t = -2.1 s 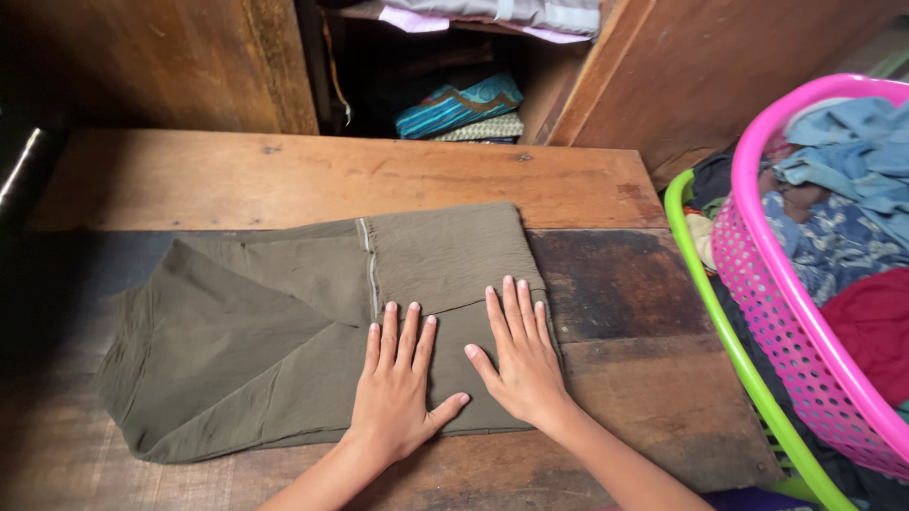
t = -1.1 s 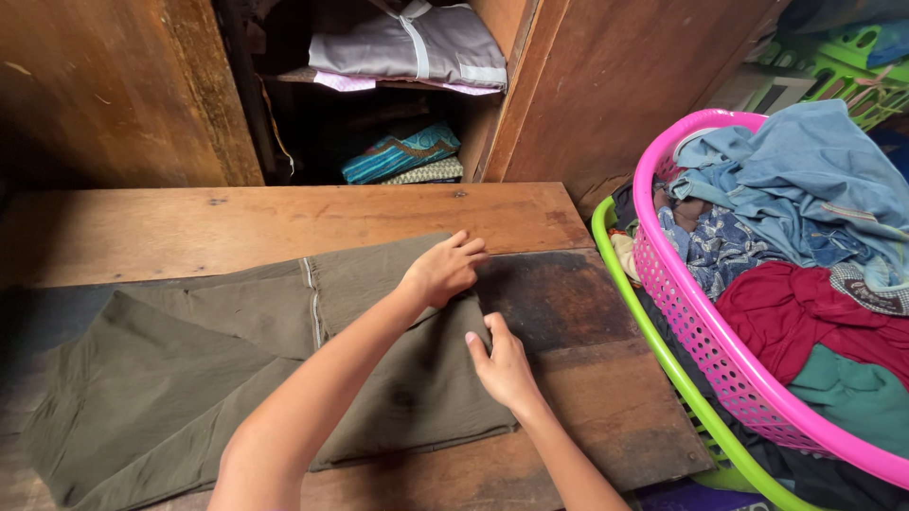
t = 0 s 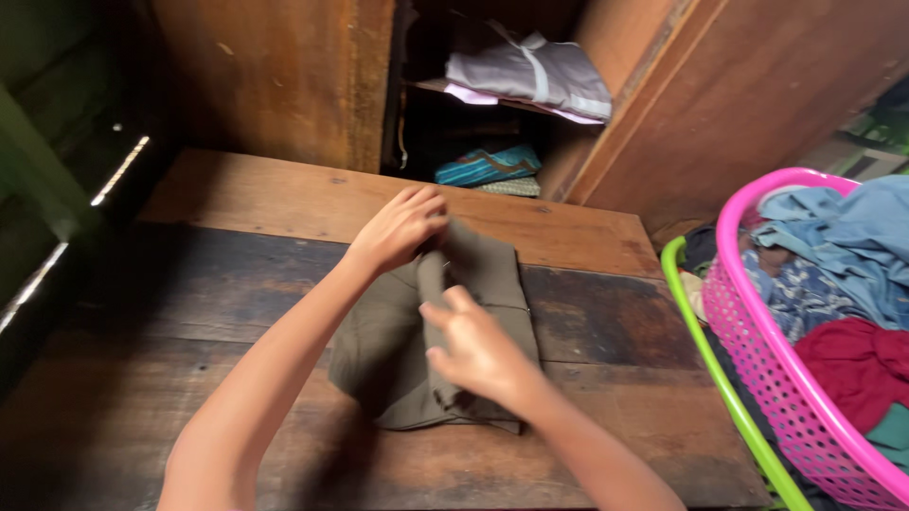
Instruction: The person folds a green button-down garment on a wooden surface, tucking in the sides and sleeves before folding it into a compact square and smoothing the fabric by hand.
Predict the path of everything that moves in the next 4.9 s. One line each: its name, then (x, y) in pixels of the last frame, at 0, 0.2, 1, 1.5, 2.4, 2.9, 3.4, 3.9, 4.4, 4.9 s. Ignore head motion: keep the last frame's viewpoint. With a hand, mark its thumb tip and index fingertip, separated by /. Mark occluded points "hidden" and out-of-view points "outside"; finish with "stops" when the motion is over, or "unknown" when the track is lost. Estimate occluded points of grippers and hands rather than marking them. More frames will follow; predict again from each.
olive green button-down shirt: (433, 324) (434, 324) (421, 343) (431, 345) (430, 350) (435, 352) (439, 344) (465, 297) (465, 285) (469, 283)
left hand: (428, 240)/(431, 241) (375, 260)/(382, 262) (327, 253)/(323, 253) (362, 268)/(346, 270) (365, 248)/(347, 227) (423, 292)/(413, 248) (433, 334)/(417, 286) (456, 285)/(442, 242) (416, 347)/(423, 333) (423, 358)/(434, 334)
right hand: (433, 354)/(426, 306) (387, 368)/(374, 334) (388, 294)/(391, 263) (438, 295)/(449, 257) (428, 264)/(444, 233) (437, 280)/(447, 246) (487, 280)/(499, 274) (518, 268)/(525, 257) (519, 352)/(522, 341) (532, 352)/(523, 341)

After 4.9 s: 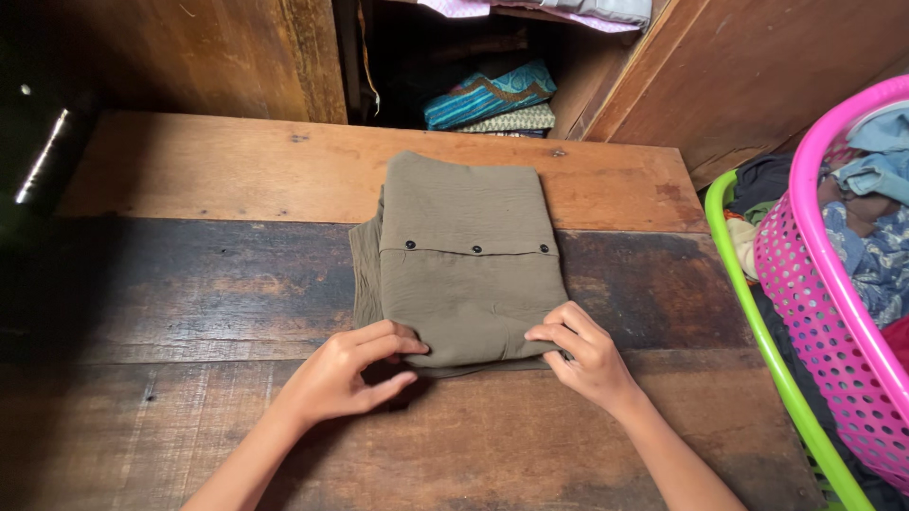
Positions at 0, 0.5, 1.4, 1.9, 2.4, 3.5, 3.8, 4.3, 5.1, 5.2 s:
olive green button-down shirt: (466, 267) (468, 266) (462, 273) (462, 273) (468, 277) (495, 291) (495, 312) (496, 299) (496, 307) (495, 307)
left hand: (409, 377)/(420, 348) (399, 358)/(381, 361) (446, 368)/(448, 301) (505, 254)/(556, 233) (509, 240)/(527, 228) (422, 371)/(450, 342) (447, 303)/(430, 277) (382, 223)/(384, 227) (395, 238)/(381, 236) (397, 241)/(376, 237)
right hand: (547, 346)/(535, 337) (555, 359)/(556, 347) (490, 363)/(494, 300) (547, 304)/(573, 277) (547, 306)/(568, 294) (595, 374)/(569, 350) (594, 335)/(599, 317) (591, 240)/(596, 248) stops

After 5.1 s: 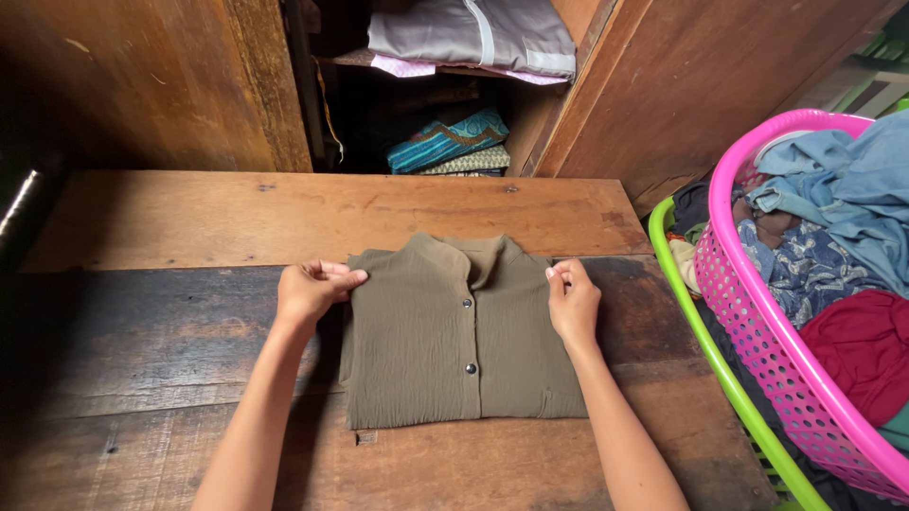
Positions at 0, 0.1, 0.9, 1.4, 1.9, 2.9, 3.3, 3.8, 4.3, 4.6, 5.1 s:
left hand: (361, 274)/(347, 273) (363, 277)/(343, 275) (348, 306)/(342, 324) (341, 343)/(331, 331) (356, 400)/(347, 368) (355, 254)/(350, 278) (338, 252)/(331, 259) (344, 298)/(320, 291) (348, 316)/(312, 296) (340, 370)/(319, 338) (348, 317)/(314, 290)
right hand: (553, 267)/(557, 270) (548, 268)/(554, 271) (546, 280)/(553, 288) (550, 277)/(556, 285) (549, 276)/(556, 284) (554, 272)/(558, 276) (551, 270)/(557, 272) (540, 294)/(555, 306) (548, 300)/(566, 313) (563, 341)/(574, 357) (560, 271)/(555, 274)

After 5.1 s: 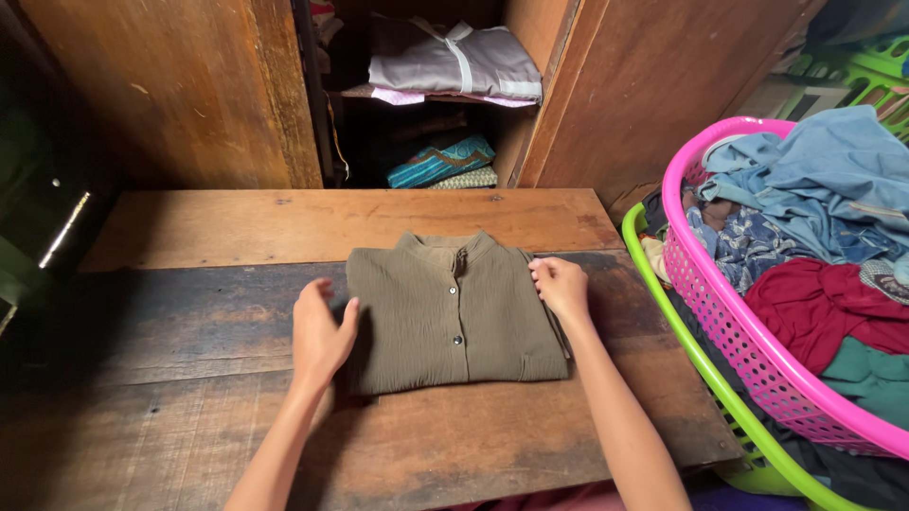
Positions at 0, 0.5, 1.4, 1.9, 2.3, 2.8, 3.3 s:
olive green button-down shirt: (452, 315) (453, 319) (447, 311) (450, 308) (447, 308) (448, 298) (473, 137)
left hand: (355, 300)/(326, 279) (373, 305)/(365, 272) (359, 296)/(344, 307) (370, 307)/(357, 304) (378, 331)/(358, 275) (385, 327)/(375, 270) (422, 167)/(405, 103)
right hand: (537, 261)/(533, 265) (535, 255)/(540, 262) (535, 287)/(546, 287) (528, 292)/(545, 290) (521, 315)/(525, 273) (529, 288)/(521, 251) (555, 132)/(546, 87)

